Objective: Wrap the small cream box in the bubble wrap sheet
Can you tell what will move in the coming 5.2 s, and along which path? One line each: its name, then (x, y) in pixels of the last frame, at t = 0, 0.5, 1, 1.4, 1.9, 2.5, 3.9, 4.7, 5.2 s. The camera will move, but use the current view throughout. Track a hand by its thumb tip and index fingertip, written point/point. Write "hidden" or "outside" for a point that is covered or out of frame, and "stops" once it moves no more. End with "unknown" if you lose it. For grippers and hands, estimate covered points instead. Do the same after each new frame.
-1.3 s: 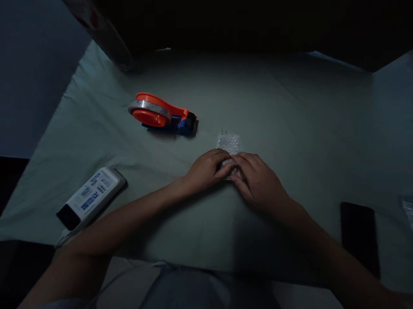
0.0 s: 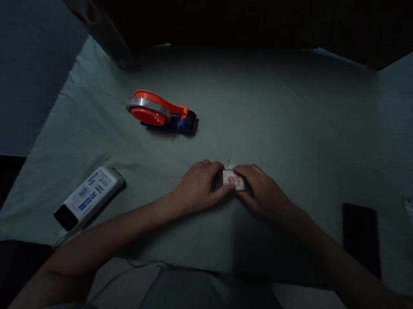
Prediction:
small cream box with red logo: (233, 180) (231, 184) (231, 168) (236, 172) (233, 182) (227, 191) (234, 195) (229, 190) (237, 193)
clear bubble wrap sheet: (232, 178) (231, 184) (231, 168) (239, 170) (237, 180) (227, 189) (235, 191) (229, 187) (237, 189)
left hand: (234, 186)/(224, 174) (231, 178)/(217, 184) (220, 171)/(220, 145) (238, 185)/(225, 146) (238, 193)/(221, 162) (241, 205)/(224, 175) (226, 209)/(228, 172) (234, 205)/(236, 166) (234, 209)/(236, 168)
right hand: (235, 190)/(230, 172) (235, 196)/(231, 176) (235, 172)/(229, 159) (247, 160)/(244, 169) (241, 195)/(242, 167) (249, 196)/(242, 198) (256, 201)/(249, 191) (241, 198)/(233, 195) (245, 168)/(244, 170)

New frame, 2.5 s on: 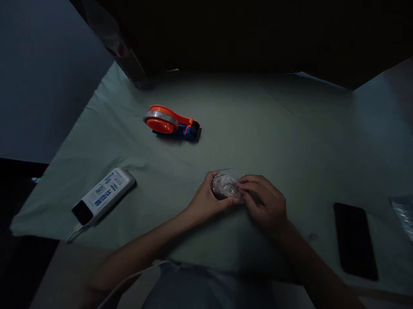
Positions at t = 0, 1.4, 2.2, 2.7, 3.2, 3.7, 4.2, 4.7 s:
small cream box with red logo: (226, 188) (233, 192) (228, 188) (235, 190) (233, 187) (230, 184) (235, 192) (236, 195)
clear bubble wrap sheet: (226, 186) (233, 189) (228, 185) (235, 186) (233, 183) (228, 182) (238, 183) (239, 184)
left hand: (238, 200)/(224, 176) (225, 205)/(227, 172) (233, 201)/(234, 167) (232, 205)/(234, 168) (229, 186)/(230, 164) (232, 188)/(225, 158) (231, 200)/(227, 163) (227, 199)/(229, 182)
right hand: (245, 191)/(238, 191) (251, 197)/(245, 186) (239, 194)/(232, 192) (241, 168)/(240, 170) (240, 168)/(237, 171) (232, 181)/(227, 180) (241, 162)/(243, 164) (243, 183)/(254, 160)

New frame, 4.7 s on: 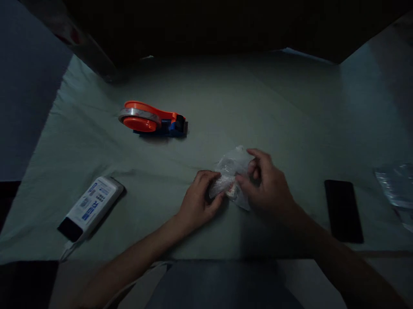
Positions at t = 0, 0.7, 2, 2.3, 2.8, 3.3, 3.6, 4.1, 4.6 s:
small cream box with red logo: (231, 188) (229, 185) (260, 172) (254, 175) (276, 171) (224, 178) stops
clear bubble wrap sheet: (232, 176) (228, 176) (222, 175) (220, 176) (220, 177) (216, 173) (212, 176) (212, 177) (220, 173)
left hand: (222, 193)/(222, 176) (200, 200)/(209, 176) (228, 227)/(225, 191) (236, 230)/(245, 205) (236, 229)/(242, 202) (240, 235)/(243, 202) (231, 230)/(241, 212) (228, 228)/(240, 211) (210, 209)/(212, 208)
right hand: (237, 175)/(245, 150) (266, 197)/(256, 194) (260, 182)/(262, 165) (256, 183)/(258, 167) (276, 179)/(282, 160) (229, 185)/(219, 170) (228, 186)/(221, 171) (229, 188)/(223, 170) (254, 205)/(251, 206)

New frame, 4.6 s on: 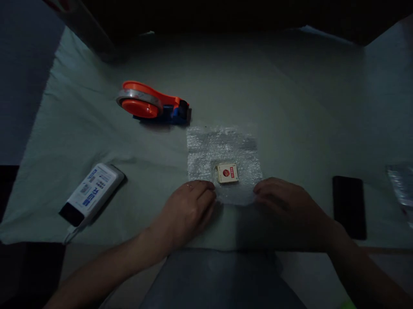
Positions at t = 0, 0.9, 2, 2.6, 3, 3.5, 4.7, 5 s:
clear bubble wrap sheet: (225, 165) (223, 154) (223, 155) (224, 154) (224, 153) (232, 152) (233, 160) (227, 153)
left hand: (214, 201)/(215, 199) (219, 168)/(217, 164) (199, 167)/(196, 160) (203, 166)/(198, 169) (205, 165)/(197, 171) (224, 161)/(218, 158) (231, 186)/(238, 180) (235, 187)/(240, 182)
right hand: (260, 198)/(256, 200) (249, 165)/(249, 166) (229, 184)/(224, 174) (229, 186)/(220, 172) (227, 181)/(218, 173) (234, 191)/(226, 177) (252, 175)/(253, 175) (237, 176)/(239, 174)

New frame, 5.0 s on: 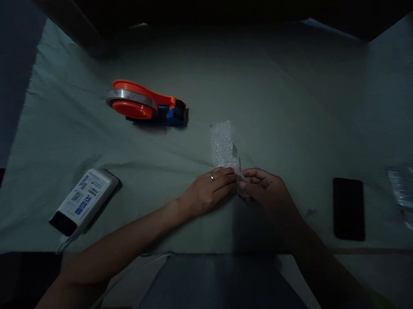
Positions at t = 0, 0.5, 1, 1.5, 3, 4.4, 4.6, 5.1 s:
small cream box with red logo: hidden hidden hidden hidden (229, 179) (230, 168) (230, 171) (229, 178)
clear bubble wrap sheet: (227, 156) (234, 162) (232, 158) (230, 158) (227, 157) (226, 146) (228, 153) (228, 157)
left hand: (235, 192)/(240, 187) (234, 189)/(246, 182) (240, 188)/(248, 185) (232, 183)/(240, 178) (221, 184)/(233, 178) (232, 170)/(230, 165) (230, 193)/(231, 185) (230, 160)/(227, 167)
right hand: (238, 182)/(239, 178) (258, 176)/(264, 160) (248, 174)/(254, 176) (244, 174)/(248, 176) (237, 198)/(232, 188) (235, 171)/(229, 164) (237, 188)/(232, 183) (236, 189)/(232, 184)

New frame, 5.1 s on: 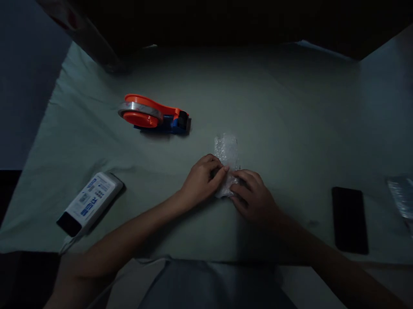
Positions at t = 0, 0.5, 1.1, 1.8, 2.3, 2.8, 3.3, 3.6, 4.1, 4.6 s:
small cream box with red logo: (227, 185) (227, 185) (227, 181) (225, 169) (226, 152) (227, 149) (225, 132) (225, 144) (224, 173) (225, 174)
clear bubble wrap sheet: (227, 164) (227, 168) (226, 166) (223, 157) (226, 151) (227, 148) (225, 131) (225, 141) (225, 164) (223, 170)
left hand: (228, 167)/(226, 174) (225, 167)/(223, 163) (220, 163)/(229, 163) (230, 180)/(228, 161) (226, 158)/(225, 141) (221, 153)/(225, 138) (207, 144)/(209, 123) (218, 157)/(207, 123) (222, 170)/(219, 154) (223, 170)/(221, 159)
right hand: (235, 195)/(230, 191) (234, 194)/(229, 190) (234, 190)/(228, 184) (227, 163)/(223, 160) (231, 146)/(228, 147) (225, 157)/(225, 136) (225, 140)/(226, 128) unknown

